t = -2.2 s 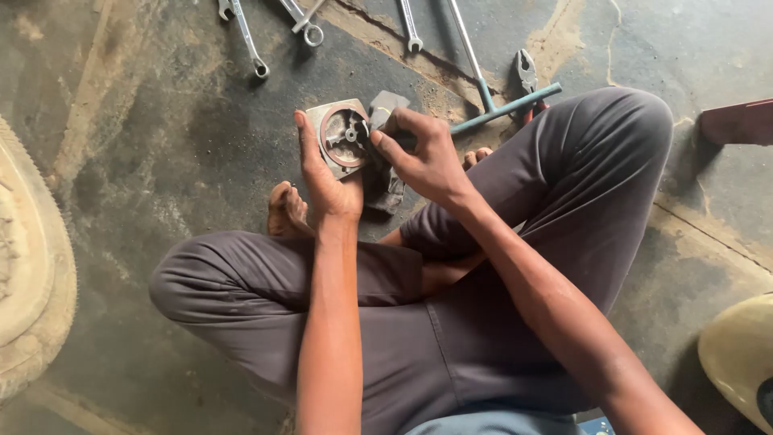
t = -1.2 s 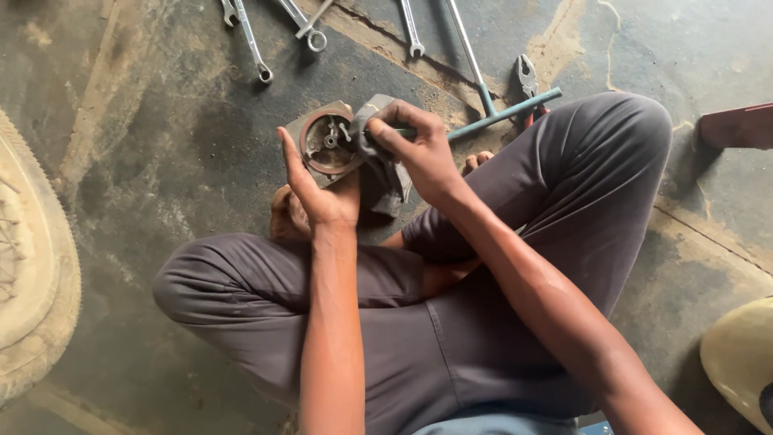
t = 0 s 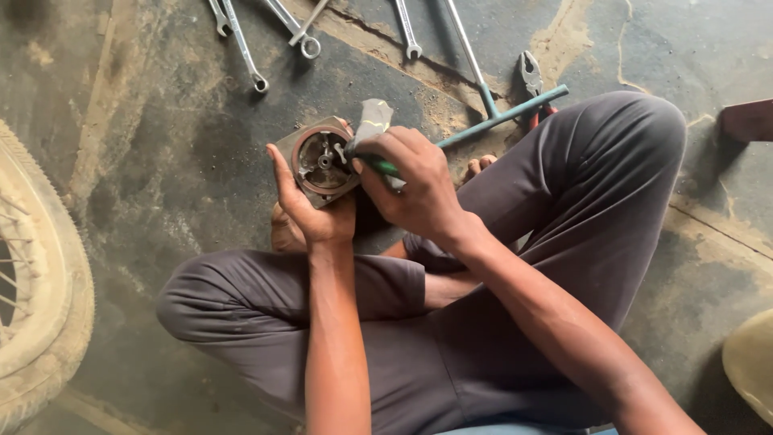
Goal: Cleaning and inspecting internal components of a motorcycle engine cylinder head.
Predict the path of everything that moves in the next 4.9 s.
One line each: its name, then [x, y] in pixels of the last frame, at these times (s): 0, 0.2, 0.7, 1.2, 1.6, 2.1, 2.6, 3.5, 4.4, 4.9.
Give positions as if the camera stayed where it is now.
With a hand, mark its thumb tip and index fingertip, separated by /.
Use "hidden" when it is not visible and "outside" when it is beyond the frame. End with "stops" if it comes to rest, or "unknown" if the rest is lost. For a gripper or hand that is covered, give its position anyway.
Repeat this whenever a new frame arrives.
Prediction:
square metal engine cover with round cavity: [320, 162] [324, 160] [319, 159] [324, 159] [326, 159] [335, 164] [335, 161] [351, 166] [357, 170] [359, 170]
grey cleaning rag: [373, 135] [374, 131] [382, 164] [378, 126] [380, 132] [385, 168] [379, 125] [391, 186] stops
green-handled screwdriver: [377, 163] [379, 161] [380, 156] [382, 150] [391, 144] [395, 142] [385, 151] [390, 144] [384, 151] [386, 134]
left hand: [266, 153]/[312, 126] [267, 152]/[313, 125] [267, 153]/[314, 125] [269, 151]/[317, 127] [268, 153]/[314, 128] [279, 157]/[326, 131] [281, 155]/[317, 128] [323, 146]/[339, 135] [327, 144]/[344, 140] [324, 142]/[349, 135]
right hand: [359, 166]/[360, 151] [359, 160]/[362, 147] [370, 132]/[366, 143] [360, 150]/[362, 133] [367, 151]/[368, 141] [368, 144]/[363, 139] [369, 154]/[368, 139] [372, 150]/[375, 135] [373, 162]/[378, 151] [373, 152]/[381, 135]

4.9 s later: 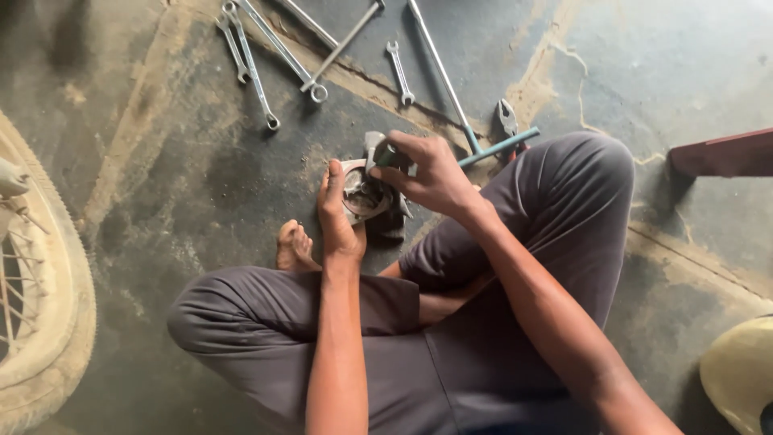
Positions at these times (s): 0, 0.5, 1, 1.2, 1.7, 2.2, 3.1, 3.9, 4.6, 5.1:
square metal engine cover with round cavity: [360, 191] [356, 190] [355, 192] [355, 192] [342, 188] [336, 186] stops
grey cleaning rag: [386, 203] [383, 201] [383, 198] [386, 196] [378, 193] [376, 192] [364, 191] [367, 197] [363, 195] [373, 196]
green-handled screwdriver: [385, 157] [381, 167] [384, 159] [390, 158] [387, 166] [391, 169] [373, 191] [373, 175] [371, 179] [393, 159]
left hand: [330, 165]/[352, 160] [324, 167]/[346, 162] [326, 168]/[342, 163] [331, 169]/[341, 167] [316, 172]/[325, 174] [309, 174]/[319, 170] [303, 175]/[321, 154] [312, 170]/[332, 153] [312, 174]/[333, 155] [305, 171]/[328, 154]
right hand: [374, 173]/[381, 158] [373, 179]/[372, 171] [375, 172]/[374, 160] [379, 168]/[384, 160] [375, 178]/[379, 169] [388, 170]/[384, 180] [366, 199]/[364, 185] [361, 185]/[364, 177] [358, 187]/[359, 179] [395, 160]/[384, 159]

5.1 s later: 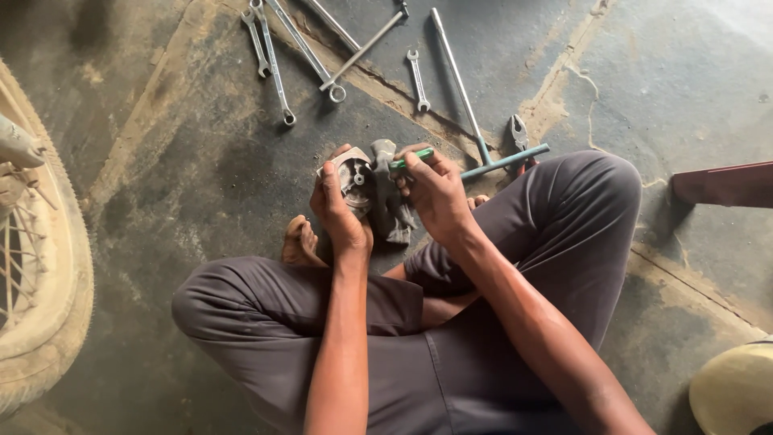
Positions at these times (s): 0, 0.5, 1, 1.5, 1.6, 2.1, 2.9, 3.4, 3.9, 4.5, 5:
grey cleaning rag: [389, 193] [379, 174] [376, 172] [374, 173] [376, 171] [373, 184] [378, 162] [374, 190] [376, 192] [381, 199] [396, 174]
green-handled screwdriver: [411, 158] [380, 186] [381, 182] [374, 184] [376, 183] [384, 180] [379, 174] [377, 167] [381, 162] [387, 164] [443, 136]
left hand: [323, 164]/[346, 149] [330, 162]/[351, 149] [316, 163]/[341, 148] [325, 162]/[345, 151] [327, 160]/[349, 151] [318, 161]/[332, 146] [333, 161]/[343, 144] [339, 161]/[348, 144] [340, 164]/[350, 146] [344, 164]/[350, 144] [328, 162]/[343, 145]
right hand: [413, 159]/[402, 157] [372, 194]/[373, 180] [369, 187]/[366, 176] [365, 195]/[363, 180] [364, 194]/[364, 180] [375, 185]/[380, 175] [367, 185]/[375, 180] [367, 179]/[373, 176] [369, 176]/[375, 174] [376, 173]/[371, 181] [448, 131]/[445, 135]

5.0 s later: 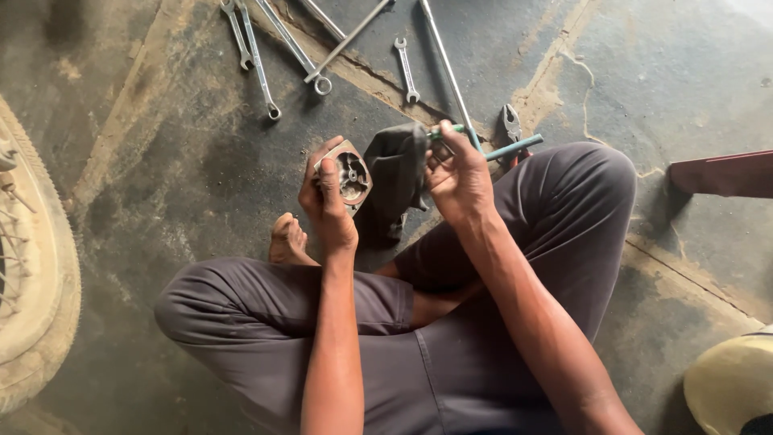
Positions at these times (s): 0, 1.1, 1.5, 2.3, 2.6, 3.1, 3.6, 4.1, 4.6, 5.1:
grey cleaning rag: [394, 172] [378, 170] [373, 178] [376, 172] [374, 170] [375, 171] [374, 170] [388, 184] [394, 181] [381, 171]
green-handled screwdriver: [442, 132] [384, 186] [386, 172] [384, 180] [381, 179] [384, 179] [386, 179] [421, 149] [408, 149] [383, 169]
left hand: [323, 160]/[339, 142] [332, 158]/[341, 139] [329, 160]/[336, 139] [324, 158]/[334, 139] [312, 157]/[327, 139] [311, 158]/[329, 140] [311, 158]/[326, 140] [320, 158]/[340, 142] [337, 154]/[362, 146] [343, 156]/[363, 144]
right hand: [447, 127]/[444, 131] [371, 195]/[370, 180] [375, 185]/[372, 175] [371, 190]/[369, 178] [368, 190]/[366, 179] [371, 189]/[368, 176] [373, 188]/[371, 175] [409, 157]/[401, 151] [404, 153]/[391, 143] [381, 176]/[376, 173]

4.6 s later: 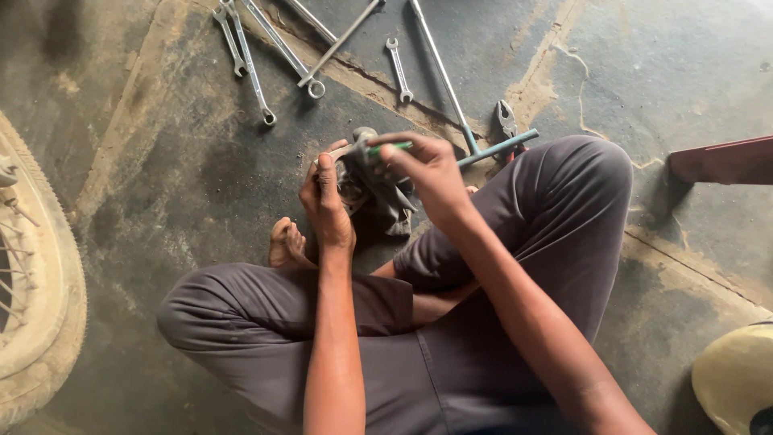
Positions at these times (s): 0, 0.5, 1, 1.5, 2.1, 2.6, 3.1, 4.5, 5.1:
square metal engine cover with round cavity: [344, 176] [339, 170] [341, 172] [340, 175] [339, 178] [345, 192] [347, 189] [349, 194] [347, 196]
grey cleaning rag: [377, 181] [363, 173] [372, 184] [362, 180] [356, 177] [362, 184] stops
green-handled screwdriver: [389, 149] [365, 170] [384, 147] [375, 166] [369, 169] [376, 164] [373, 161] [375, 169] [374, 161]
left hand: [319, 158]/[345, 148] [325, 159]/[346, 146] [327, 162]/[349, 148] [330, 160]/[353, 145] [322, 161]/[343, 146] [326, 160]/[348, 148] [327, 157]/[350, 149] [330, 161]/[352, 164] [327, 161]/[352, 160]
right hand: [385, 153]/[373, 143] [364, 178]/[359, 175] [376, 149]/[374, 158] [365, 171]/[366, 170] [355, 174]/[358, 165] [364, 166]/[365, 157] [362, 164]/[360, 161] [366, 175]/[360, 169] [366, 164]/[362, 161]

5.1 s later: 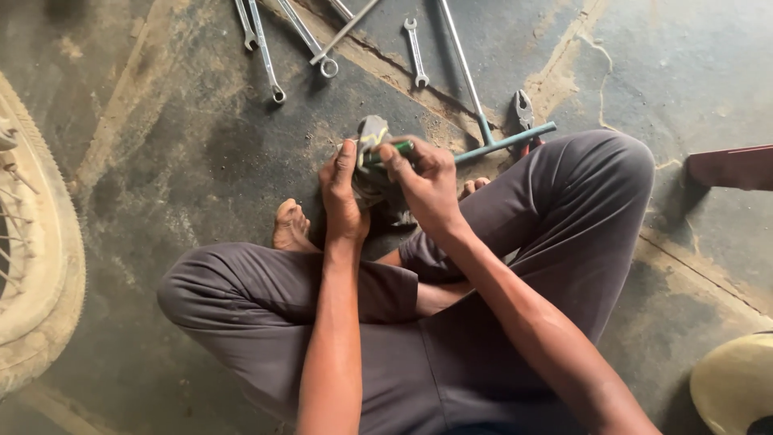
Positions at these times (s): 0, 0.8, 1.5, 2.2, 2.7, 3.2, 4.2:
green-handled screwdriver: [393, 150] [391, 159] [396, 148] [396, 149] [402, 139] [404, 142] [412, 162]
right hand: [385, 152]/[379, 149] [380, 166]/[373, 154] [388, 152]/[381, 145] [385, 163]/[381, 152] [391, 151]/[389, 146] [392, 153]/[387, 145] [395, 169]/[389, 163]

